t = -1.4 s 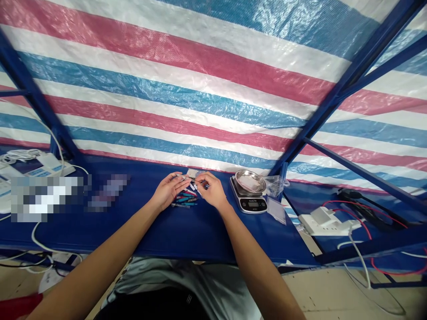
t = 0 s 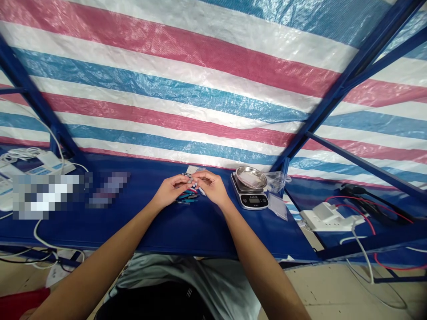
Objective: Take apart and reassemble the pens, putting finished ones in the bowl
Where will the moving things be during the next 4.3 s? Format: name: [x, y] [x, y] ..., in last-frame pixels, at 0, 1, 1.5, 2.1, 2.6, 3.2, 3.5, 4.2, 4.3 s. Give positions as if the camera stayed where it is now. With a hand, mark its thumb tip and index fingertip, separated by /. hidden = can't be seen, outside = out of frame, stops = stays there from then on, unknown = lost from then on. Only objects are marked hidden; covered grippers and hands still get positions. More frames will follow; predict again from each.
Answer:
white pen: [190, 178] [181, 175] [181, 175] [184, 179] [184, 178] [186, 178] [188, 177] [183, 176] [182, 176]
left hand: [192, 186]/[191, 182] [183, 178]/[183, 174] [184, 179]/[185, 174] [186, 182]/[188, 178] [187, 183]/[190, 179] [188, 184]/[190, 180] [187, 182]/[189, 179] [183, 178]/[185, 176] [182, 177]/[184, 175]
right hand: [195, 180]/[193, 177] [200, 176]/[198, 178] [203, 173]/[201, 172] [209, 165]/[209, 164] [208, 165]/[209, 164] [196, 173]/[196, 172] [193, 176]/[193, 175] [225, 177]/[224, 176] [218, 182]/[217, 181]

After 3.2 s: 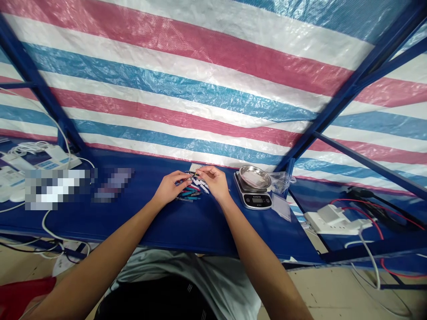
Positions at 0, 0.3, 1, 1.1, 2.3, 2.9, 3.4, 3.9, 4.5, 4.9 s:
left hand: [191, 182]/[193, 177] [190, 180]/[193, 176] [186, 175]/[188, 173] [185, 175]/[188, 173] [188, 179]/[192, 177] [184, 172]/[185, 169] [184, 174]/[182, 164] [185, 174]/[184, 165] [187, 176]/[187, 168] [187, 176]/[187, 168]
right hand: [200, 171]/[200, 170] [196, 174]/[196, 173] [229, 175]/[227, 175] [221, 181]/[220, 180] [207, 176]/[205, 174] [203, 177]/[203, 173] [202, 175]/[202, 175] [199, 177]/[197, 182] [196, 178]/[196, 184] [194, 182]/[194, 191]

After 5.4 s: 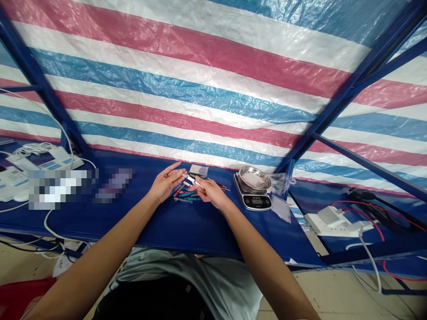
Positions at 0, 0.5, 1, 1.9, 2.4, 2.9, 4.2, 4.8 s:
white pen: [190, 179] [191, 180] [194, 181] [182, 178] [161, 174] [150, 184] stops
left hand: [181, 173]/[180, 163] [182, 173]/[181, 165] [185, 176]/[185, 167] [176, 167]/[173, 160] [169, 175]/[168, 170] [185, 181]/[186, 177] [183, 173]/[181, 167] [182, 173]/[182, 166]
right hand: [195, 178]/[190, 188] [191, 184]/[193, 188] [203, 170]/[195, 179] [208, 168]/[205, 168] [206, 179]/[203, 179] [249, 166]/[244, 164] [265, 174]/[263, 174] [198, 169]/[196, 167]

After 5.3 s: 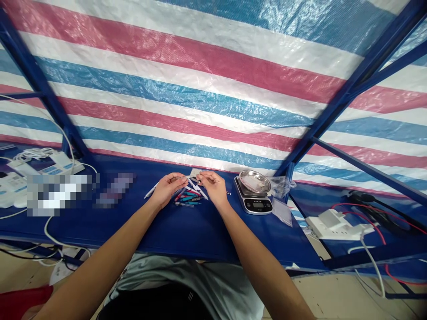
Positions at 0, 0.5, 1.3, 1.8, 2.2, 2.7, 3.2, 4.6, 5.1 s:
thin pen refill: hidden hidden hidden hidden [199, 172] [198, 176] [194, 180] hidden hidden
left hand: [185, 179]/[184, 177] [190, 185]/[187, 182] [187, 180]/[182, 173] [186, 181]/[184, 176] [184, 181]/[183, 172] [183, 179]/[184, 175] [187, 186]/[191, 182] stops
right hand: [199, 176]/[200, 175] [199, 177]/[199, 175] [204, 181]/[200, 180] [205, 180]/[203, 181] [203, 178]/[200, 175] [203, 178]/[199, 177] [197, 183]/[193, 182] [205, 181]/[203, 179] [206, 179]/[202, 177]

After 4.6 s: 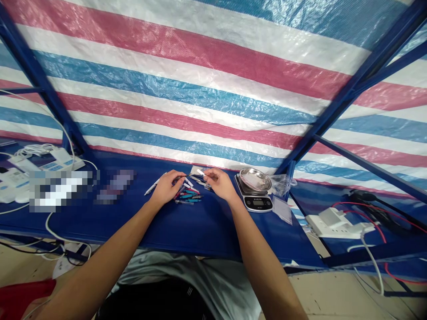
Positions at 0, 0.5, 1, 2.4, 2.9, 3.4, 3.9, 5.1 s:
white pen: [185, 180] [186, 180] [188, 181] [189, 177] [190, 178] [189, 177] [188, 179] [199, 186]
left hand: [184, 178]/[187, 176] [186, 180]/[189, 179] [188, 182]/[191, 180] [182, 174]/[183, 165] [183, 174]/[184, 165] [181, 175]/[179, 163] [182, 174]/[181, 165] [192, 186]/[191, 177]
right hand: [205, 178]/[203, 176] [207, 176]/[203, 174] [204, 178]/[202, 177] [195, 179]/[195, 182] [194, 179]/[193, 184] [195, 177]/[197, 186] [195, 177]/[197, 187] [215, 167]/[208, 170]

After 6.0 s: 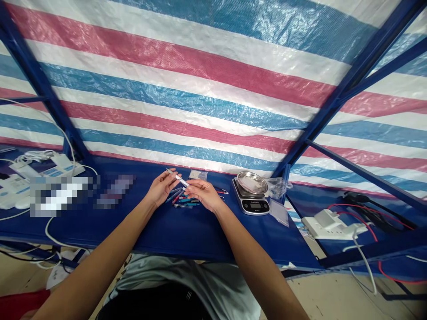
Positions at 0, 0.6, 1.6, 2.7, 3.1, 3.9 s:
round metal bowl: [252, 184] [252, 184] [252, 183] [239, 188] [204, 215] [203, 227]
white pen: [182, 181] [162, 177] hidden [159, 188] stops
left hand: [175, 175]/[174, 171] [165, 179]/[163, 175] [175, 182]/[178, 179] [191, 187]/[192, 178] [197, 210]/[194, 194] [190, 229]/[193, 204]
right hand: [190, 188]/[187, 182] [200, 177]/[199, 179] [259, 181]/[258, 183] [252, 186]/[249, 184] [220, 208]/[216, 207] [208, 215]/[205, 215]

